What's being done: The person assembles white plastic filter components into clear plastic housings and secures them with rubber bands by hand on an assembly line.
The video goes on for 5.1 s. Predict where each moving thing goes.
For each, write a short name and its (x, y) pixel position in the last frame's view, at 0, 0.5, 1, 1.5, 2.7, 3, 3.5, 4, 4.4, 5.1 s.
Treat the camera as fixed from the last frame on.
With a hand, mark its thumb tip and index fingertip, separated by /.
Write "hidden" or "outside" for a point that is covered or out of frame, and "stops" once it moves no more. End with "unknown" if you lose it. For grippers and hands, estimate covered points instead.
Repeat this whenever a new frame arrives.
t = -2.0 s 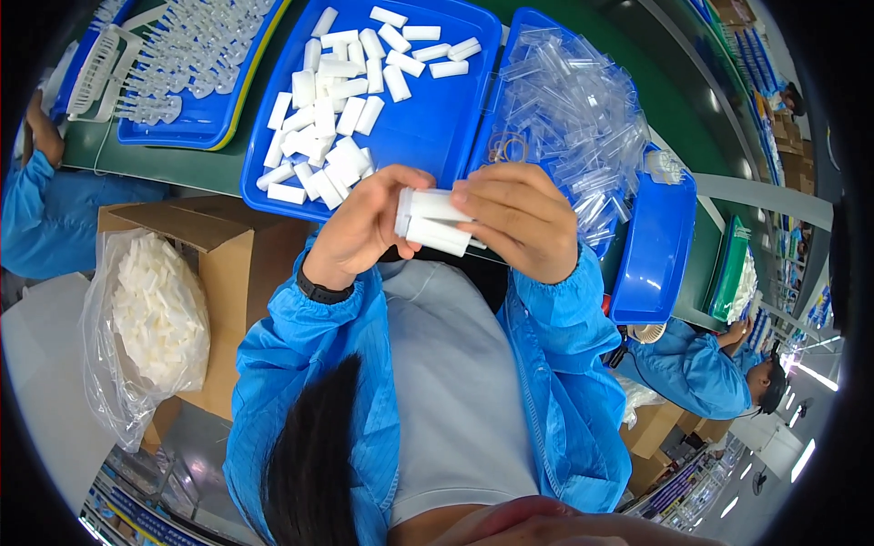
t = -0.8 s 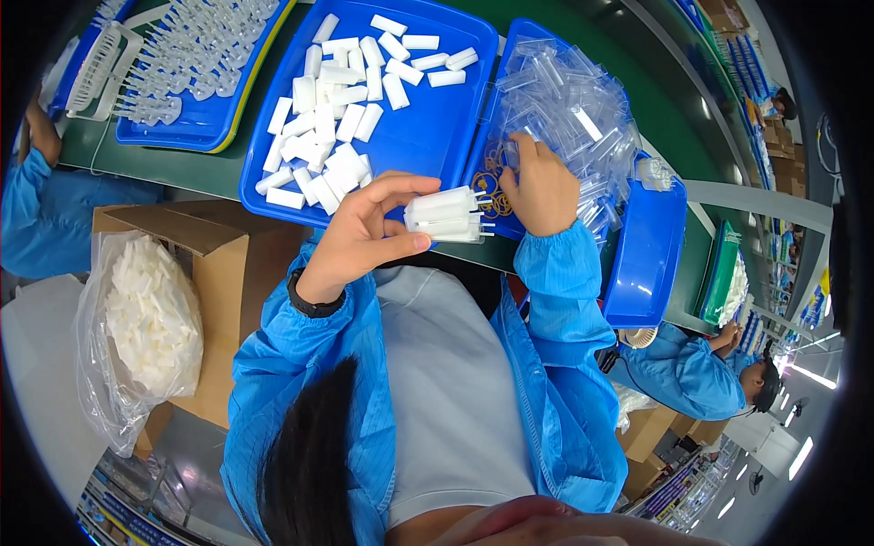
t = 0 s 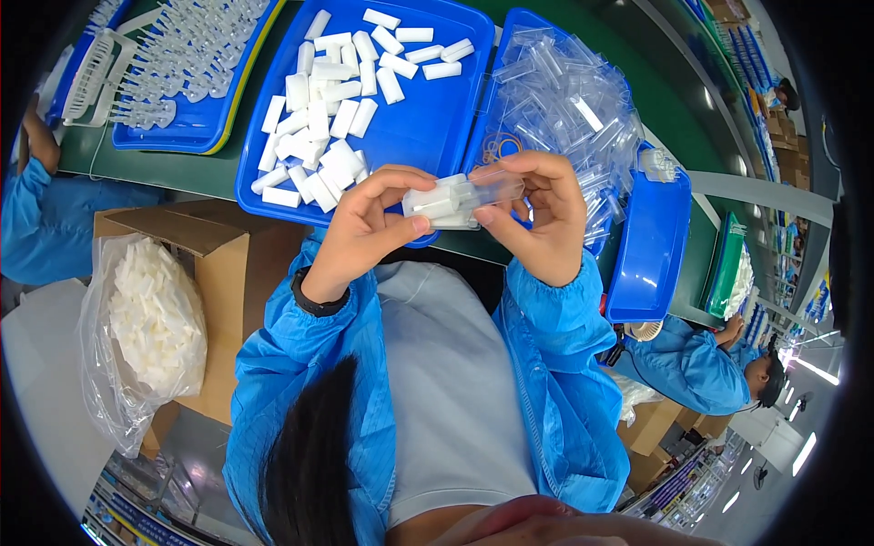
bundle of white filter components: (440, 203) (439, 206) (437, 209) (434, 211) (432, 227) (439, 233) (438, 230) (435, 230) (439, 210) (443, 219)
clear plastic housing: (488, 190) (470, 202) (471, 201) (475, 205) (443, 213) (448, 221) hidden hidden hidden hidden
clear plastic housing: hidden hidden hidden hidden hidden hidden hidden (528, 157) (519, 196) (477, 214)
left hand: (429, 224)/(436, 186) (438, 222)/(437, 191) (433, 216)/(439, 187) (434, 214)/(436, 195) (381, 197)/(430, 188) (388, 201)/(436, 196) (421, 237)/(437, 199) (424, 245)/(433, 192) (431, 225)/(433, 188) (450, 237)/(448, 200)
right hand: (477, 213)/(502, 163) (466, 222)/(486, 173) (485, 218)/(505, 183) (483, 221)/(510, 191) (472, 235)/(468, 205) (474, 245)/(464, 215) (524, 161)/(531, 129) (526, 163)/(531, 144) (504, 200)/(499, 175) (460, 221)/(484, 180)

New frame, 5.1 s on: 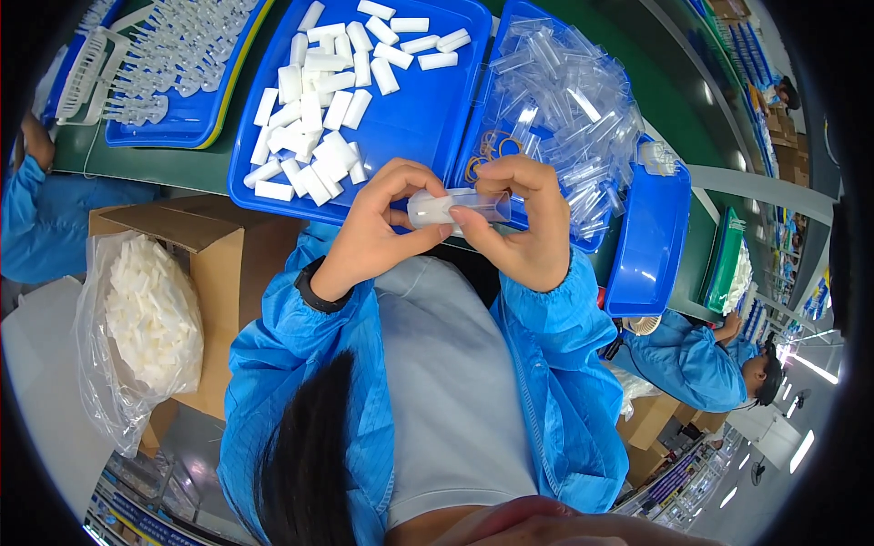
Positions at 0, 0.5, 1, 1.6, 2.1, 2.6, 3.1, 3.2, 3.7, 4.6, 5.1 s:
clear plastic housing: (474, 206) (470, 210) (482, 209) (477, 207) (468, 211) (471, 197) (455, 207) (458, 210) (450, 217) hidden hidden
left hand: (446, 230)/(444, 193) (437, 226)/(434, 191) (444, 233)/(440, 199) (442, 226)/(441, 194) (447, 218)/(445, 199) (422, 202)/(430, 176) (396, 194)/(434, 179) (399, 197)/(439, 183) (411, 197)/(436, 188) (381, 207)/(397, 145) (408, 213)/(411, 156)
right hand: (456, 214)/(480, 171) (490, 246)/(484, 209) (479, 215)/(489, 192) (492, 225)/(487, 194) (481, 229)/(485, 204) (497, 219)/(495, 189) (481, 230)/(483, 198) (483, 231)/(488, 198) (510, 248)/(477, 217) (525, 160)/(535, 148) (542, 198)/(545, 151)

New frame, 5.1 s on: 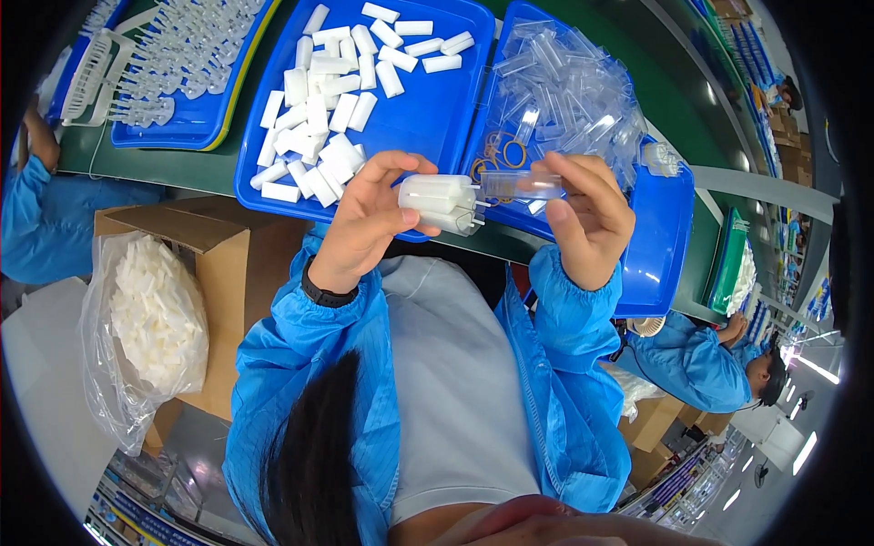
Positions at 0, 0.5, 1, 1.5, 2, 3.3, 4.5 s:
clear plastic housing: (522, 184) (521, 195) (474, 202) (469, 198) (502, 191) (477, 202) (472, 207)
left hand: (414, 214)/(416, 157) (425, 215)/(426, 165) (436, 222)/(436, 185) (444, 221)/(445, 185) (439, 215)/(439, 184) (443, 224)/(449, 190) (444, 221)/(445, 185)
right hand: (545, 200)/(549, 153) (532, 215)/(539, 171) (491, 227)/(489, 182) (483, 222)/(483, 169) (530, 207)/(516, 176) (468, 223)/(490, 159) (483, 237)/(497, 192)

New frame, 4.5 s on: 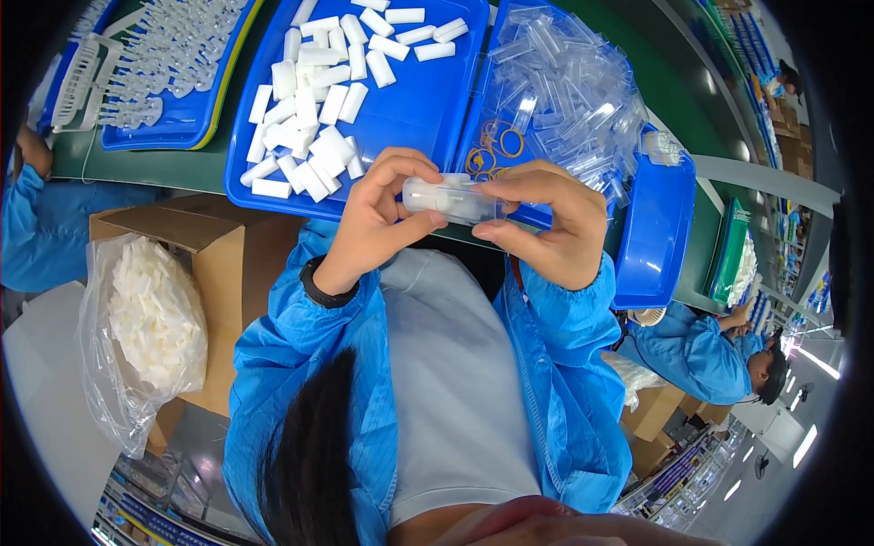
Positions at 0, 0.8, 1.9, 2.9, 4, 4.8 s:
bundle of white filter components: (441, 199) (439, 204) (423, 225) (429, 217) (411, 189) (422, 189)
clear plastic housing: (467, 203) (473, 199) (480, 220) (444, 207) hidden hidden
left hand: (440, 218)/(439, 181) (441, 219)/(439, 189) (378, 200)/(413, 178) (391, 184)/(419, 187) (387, 210)/(400, 153) (417, 207)/(424, 152)
right hand: (478, 234)/(492, 188) (494, 217)/(503, 179) (499, 233)/(511, 213) (470, 228)/(475, 207) (529, 164)/(534, 131) (549, 179)/(558, 149)

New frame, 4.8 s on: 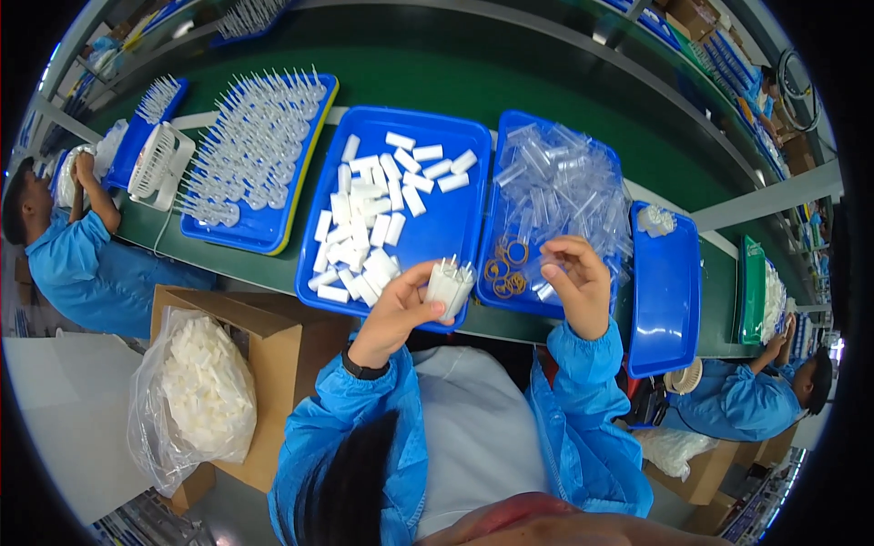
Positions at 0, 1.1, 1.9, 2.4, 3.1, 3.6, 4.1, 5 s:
bundle of white filter components: (448, 289) (462, 302) (459, 301) (460, 298) (454, 295) (455, 299) (454, 295) (468, 306)
clear plastic housing: (553, 265) (486, 295) (487, 301) (487, 297) (486, 291) (487, 294) (490, 289) (472, 291)
left hand: (445, 304)/(448, 261) (467, 320)/(453, 289) (465, 318)/(454, 290) (467, 316)/(457, 292) (458, 306)/(454, 283) (460, 299)/(459, 286) (442, 292)/(454, 271) (428, 276)/(459, 280)
right hand: (545, 269)/(547, 244) (468, 316)/(487, 281) (480, 317)/(495, 285) (478, 314)/(496, 280) (497, 307)/(504, 279) (495, 310)/(505, 287) (505, 303)/(512, 278) (497, 305)/(496, 286)

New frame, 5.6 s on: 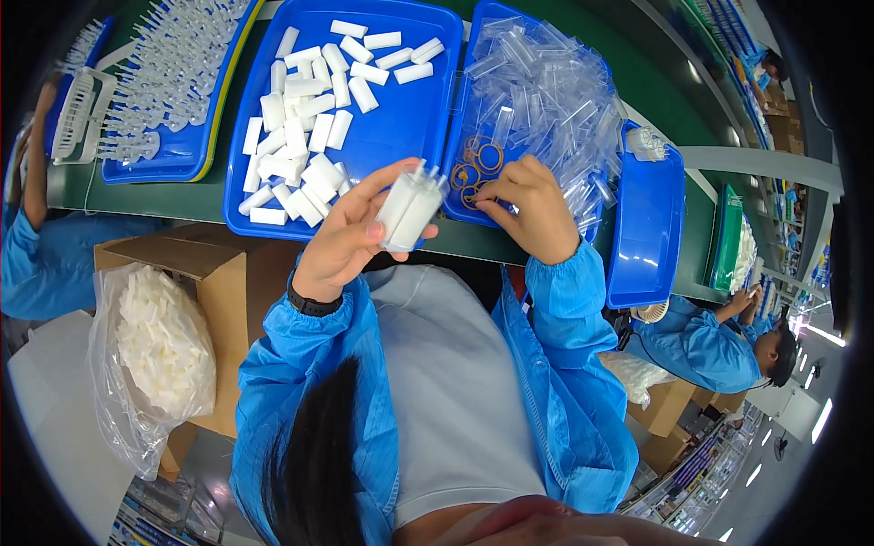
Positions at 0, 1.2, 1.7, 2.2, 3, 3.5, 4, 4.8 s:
bundle of white filter components: (410, 209) (393, 209) (402, 216) (419, 233) (375, 205) (397, 228) (417, 223) (408, 210)
yellow rubber band: (471, 199) (527, 191) (515, 197) (419, 235) (420, 216) (435, 232) (407, 226) (410, 199)
left hand: (381, 224)/(411, 162) (423, 242)/(415, 186) (429, 247)/(425, 194) (448, 254)/(416, 159) (403, 233)/(412, 159) (433, 266)/(400, 151) (442, 251)/(400, 141) (386, 186)/(436, 187)
right hand: (491, 203)/(491, 194) (558, 157)/(523, 183) (499, 219)/(491, 169) (420, 280)/(413, 212) (453, 242)/(472, 234) (492, 217)/(464, 176) (446, 242)/(421, 193) (418, 251)/(420, 170)

